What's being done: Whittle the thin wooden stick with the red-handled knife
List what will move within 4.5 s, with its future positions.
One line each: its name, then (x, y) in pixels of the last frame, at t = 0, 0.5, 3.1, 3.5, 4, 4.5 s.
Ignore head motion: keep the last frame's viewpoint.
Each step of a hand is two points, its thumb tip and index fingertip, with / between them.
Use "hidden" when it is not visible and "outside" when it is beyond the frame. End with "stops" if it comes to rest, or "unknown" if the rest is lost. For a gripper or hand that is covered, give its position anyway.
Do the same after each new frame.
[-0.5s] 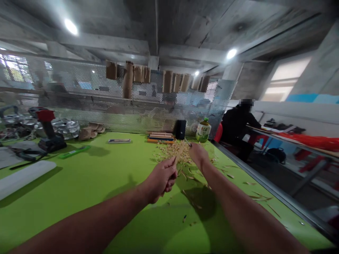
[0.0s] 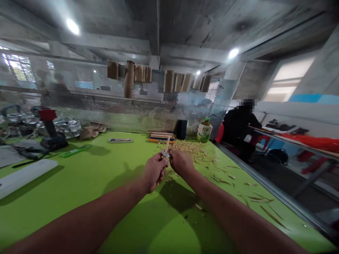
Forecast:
thin wooden stick: (166, 150) (181, 169) (172, 160) (172, 158) (163, 164) (167, 164)
red-handled utility knife: (168, 155) (194, 147) (190, 151) (186, 152) (170, 154) (181, 145)
left hand: (168, 160)/(170, 158) (182, 173)/(180, 160) unknown
right hand: (169, 156)/(169, 158) (192, 147)/(191, 149) (182, 144)/(185, 146) (179, 143)/(181, 147) (173, 155)/(172, 157) (184, 149)/(182, 149)

